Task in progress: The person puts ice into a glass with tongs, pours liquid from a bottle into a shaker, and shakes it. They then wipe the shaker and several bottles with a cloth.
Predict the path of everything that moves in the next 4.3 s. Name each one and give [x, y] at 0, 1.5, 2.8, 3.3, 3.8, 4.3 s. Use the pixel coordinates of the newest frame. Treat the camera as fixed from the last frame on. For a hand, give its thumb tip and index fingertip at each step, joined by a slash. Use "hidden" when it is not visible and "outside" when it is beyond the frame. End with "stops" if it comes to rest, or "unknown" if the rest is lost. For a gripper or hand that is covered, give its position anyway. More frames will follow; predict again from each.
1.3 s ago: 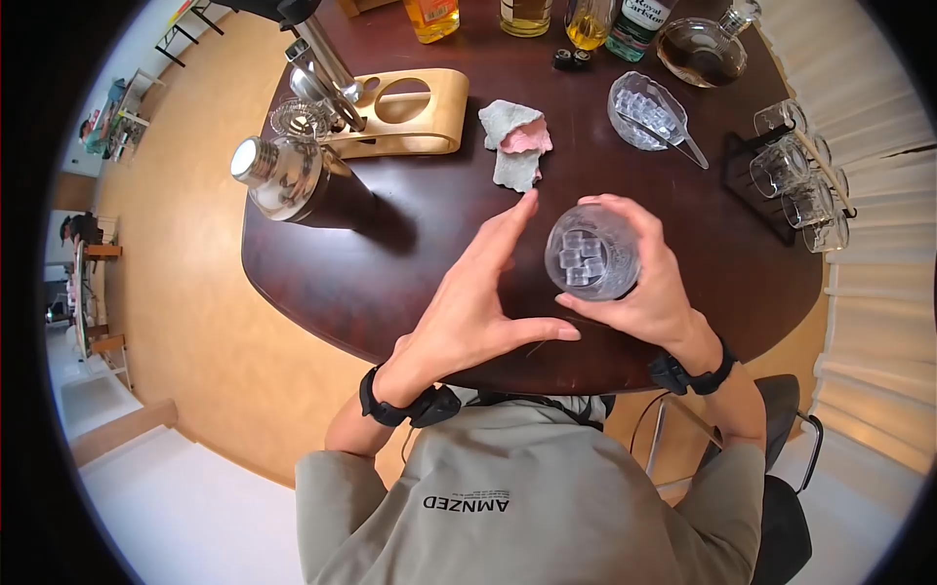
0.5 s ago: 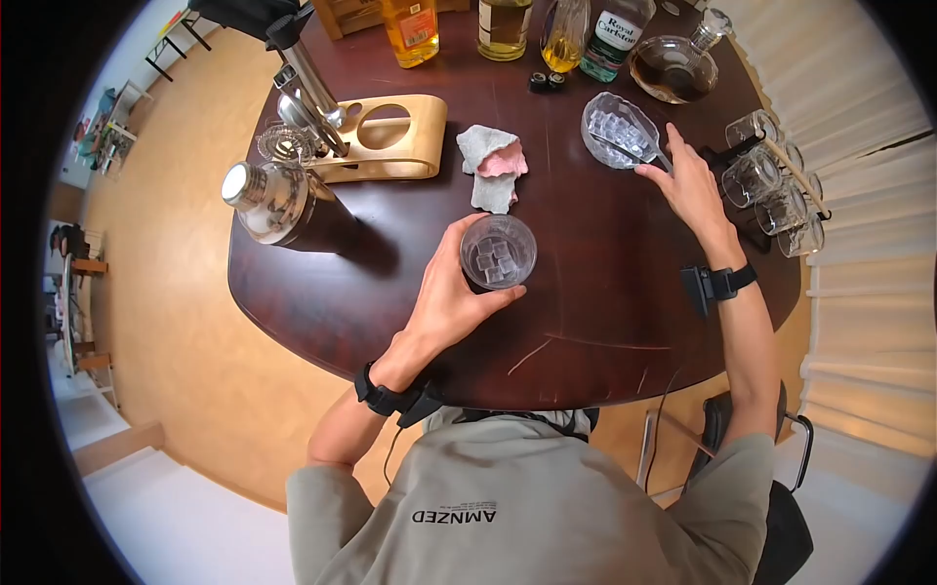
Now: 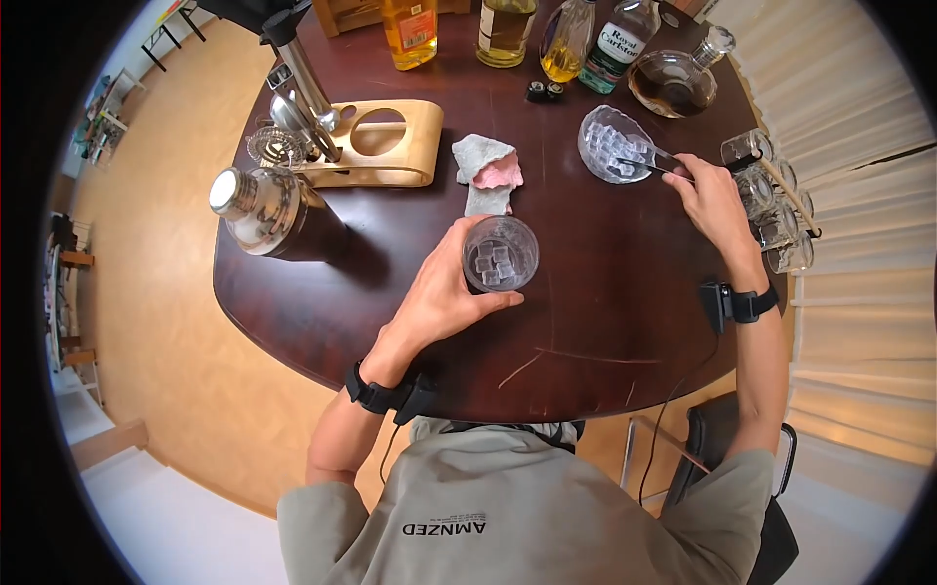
clear textured drinking glass: [501, 254] [514, 238] stops
metal ice tongs: [653, 162] [644, 156] [630, 166] [586, 195] [580, 219] [642, 171]
left hand: [516, 298]/[489, 219] [522, 279]/[494, 196] unknown
right hand: [671, 174]/[678, 161] [656, 161]/[665, 156] [655, 167]/[661, 162] [652, 210]/[651, 194] [641, 235]/[643, 205] [678, 176]/[685, 167]

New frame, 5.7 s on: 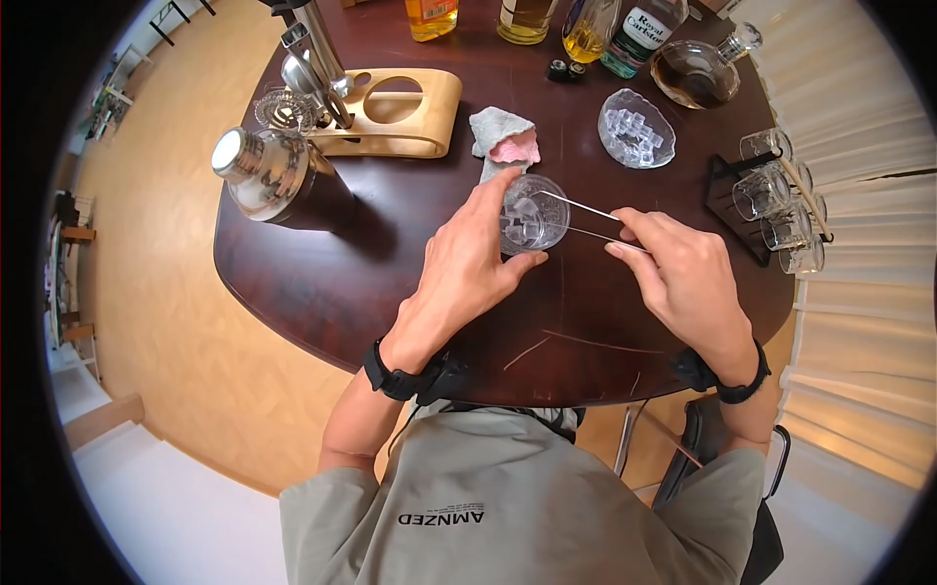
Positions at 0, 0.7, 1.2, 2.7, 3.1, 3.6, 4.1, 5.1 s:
metal ice tongs: [583, 221] [665, 146] [663, 144] [670, 151] [660, 150] [668, 147] [588, 223] [674, 160]
clear ice cube: hidden hidden hidden hidden hidden [628, 131] [532, 209] hidden
right hand: [616, 245]/[624, 221] [691, 162]/[699, 152] [679, 152]/[689, 149] [684, 161]/[691, 152] [679, 158]/[687, 152] [696, 164]/[700, 154] [634, 253]/[638, 220] [684, 182]/[703, 176]

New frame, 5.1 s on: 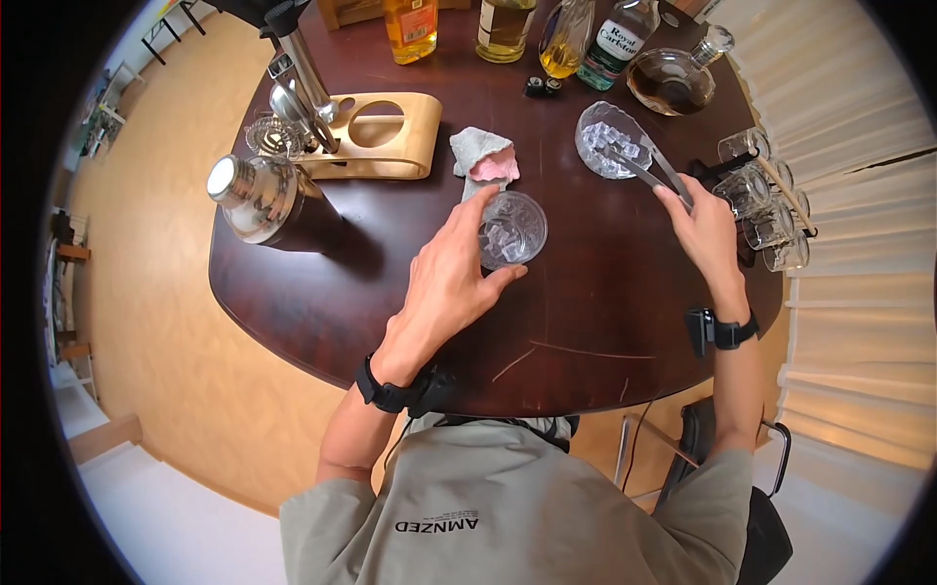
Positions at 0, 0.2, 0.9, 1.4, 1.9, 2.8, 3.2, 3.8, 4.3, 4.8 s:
clear textured drinking glass: [511, 230] [511, 230] [511, 230] [509, 231] [487, 236] [507, 239] stops
metal ice tongs: [650, 168] [631, 166] [625, 172] stops
steel cocktail shaker body: [293, 214] [293, 214] [293, 214] [293, 214] [293, 214] [293, 214] [293, 214] [293, 211] [388, 240] [428, 264]
domed steel shaker lid: [243, 192] [243, 192] [243, 192] [243, 192] [243, 192] [243, 192] [243, 192] [249, 189] [370, 211] [416, 247]
left hand: [515, 270]/[491, 189] [518, 272]/[491, 189] [517, 272]/[489, 191] [520, 273]/[496, 190] [493, 265]/[477, 186] [521, 278]/[490, 200] [521, 263]/[472, 179] [332, 221]/[266, 186] [431, 262]/[365, 197] [455, 305]/[407, 212]
right hand: [659, 189]/[679, 181] [632, 180]/[658, 167] [622, 194]/[666, 158] [620, 302]/[640, 268] [605, 319]/[633, 284] [608, 318]/[635, 288] [610, 319]/[631, 280] [611, 327]/[631, 279] [625, 333]/[642, 302] [409, 330]/[419, 159]

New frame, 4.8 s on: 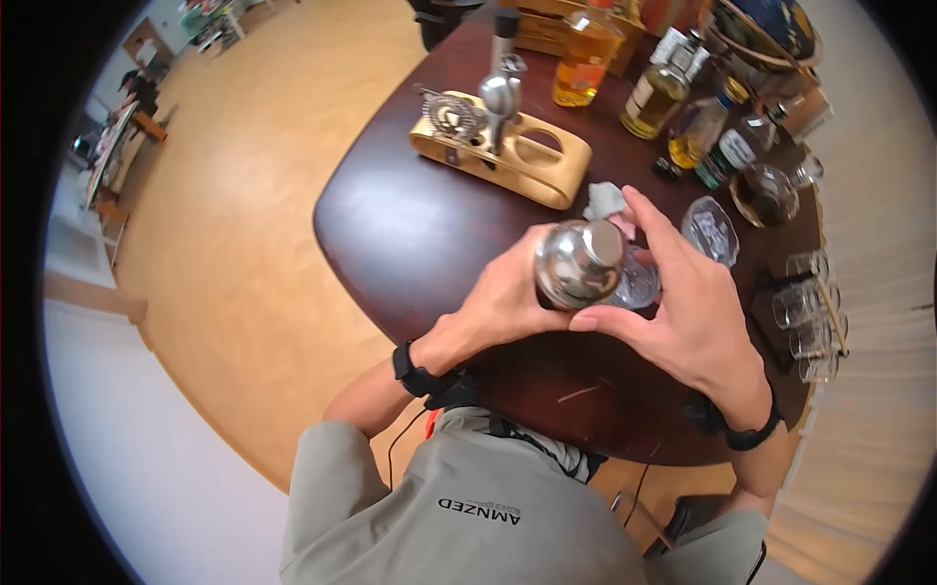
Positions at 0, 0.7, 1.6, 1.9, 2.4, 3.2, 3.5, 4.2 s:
steel cocktail shaker body: [564, 278] [568, 277] [575, 275] [563, 299] [541, 257] [555, 274] [556, 261] [545, 250]
domed steel shaker lid: [586, 257] [581, 266] [724, 258] [716, 344] [699, 334] stops
left hand: [584, 317]/[571, 230] [571, 315]/[573, 235] [569, 322]/[572, 237] [566, 329]/[569, 242] [566, 304]/[554, 224] [559, 311]/[550, 229] [564, 303]/[555, 219] [557, 279]/[543, 202]
right hand: [585, 311]/[635, 197] [566, 264]/[609, 240] [739, 283]/[754, 232] [728, 353]/[736, 328] [711, 347]/[719, 326] [695, 357]/[712, 320] [725, 260]/[743, 229] [792, 96]/[805, 116]

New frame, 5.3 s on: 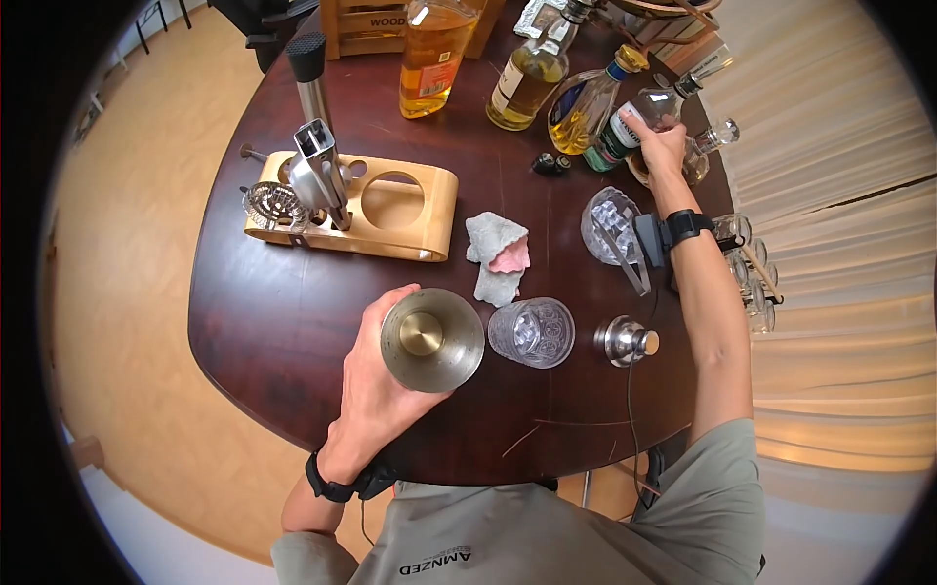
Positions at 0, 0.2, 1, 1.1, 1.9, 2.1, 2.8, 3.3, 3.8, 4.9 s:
steel cocktail shaker body: [432, 341] [433, 339] [439, 332] [440, 333] [441, 330] [441, 331] [440, 333] [442, 333] [442, 333] [471, 385]
domed steel shaker lid: [627, 342] [627, 342] [627, 342] [627, 342] [627, 342] [627, 342] [627, 342] [627, 342] [627, 342] [659, 351]
green-labelled Royal Carlton bottle: [634, 124] [634, 124] [701, 158] [680, 208] [646, 279] [637, 278] [696, 159] [644, 129] [637, 132] [638, 134]
right hand: [619, 114]/[663, 121] [619, 117]/[659, 120] [676, 177]/[729, 116] [669, 226]/[713, 153] [662, 280]/[629, 241] [656, 285]/[633, 235] [703, 144]/[728, 118] [634, 115]/[671, 114] [628, 117]/[665, 122] [657, 385]/[673, 334]

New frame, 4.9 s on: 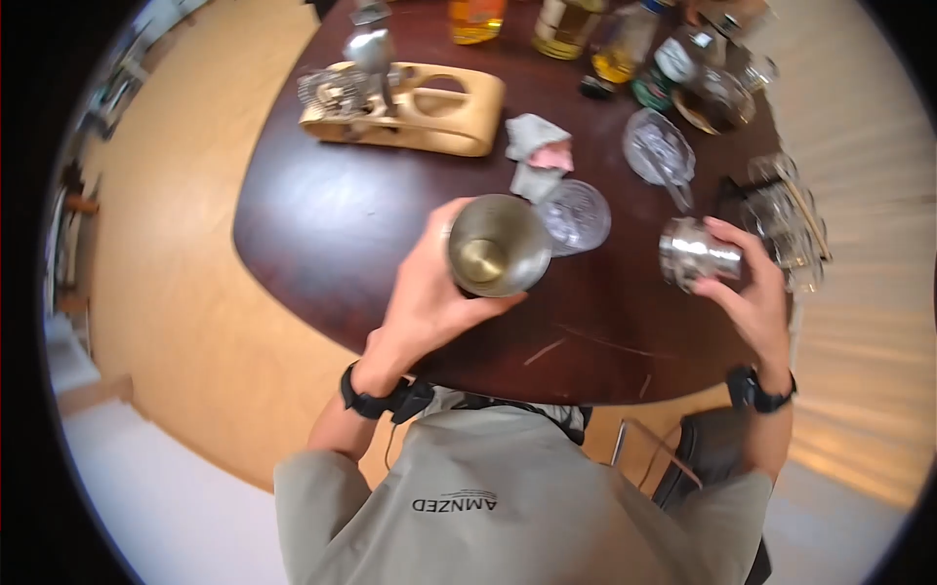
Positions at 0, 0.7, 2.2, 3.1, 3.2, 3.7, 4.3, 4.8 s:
clear textured drinking glass: [574, 218] [574, 218] [574, 218] [574, 218] [574, 218] [575, 218] [603, 200] [603, 200]
steel cocktail shaker body: [496, 247] [477, 258] [461, 256] [462, 273] [439, 273] [446, 264] [463, 241] [490, 206]
domed steel shaker lid: [698, 256] [483, 250] [504, 247] [449, 243] [415, 241] [430, 241] [438, 215] [388, 135]
left hand: [519, 295]/[483, 206] [505, 301]/[475, 207] [514, 306]/[507, 221] [507, 315]/[481, 246] [489, 312]/[460, 256] [488, 303]/[460, 254] [496, 301]/[475, 226] [506, 244]/[477, 189]
right hand: [695, 287]/[712, 230] [510, 298]/[462, 218] [470, 304]/[449, 213] [583, 300]/[660, 187] [616, 276]/[676, 198] [569, 254]/[605, 171] [661, 319]/[687, 276] [658, 331]/[685, 277]

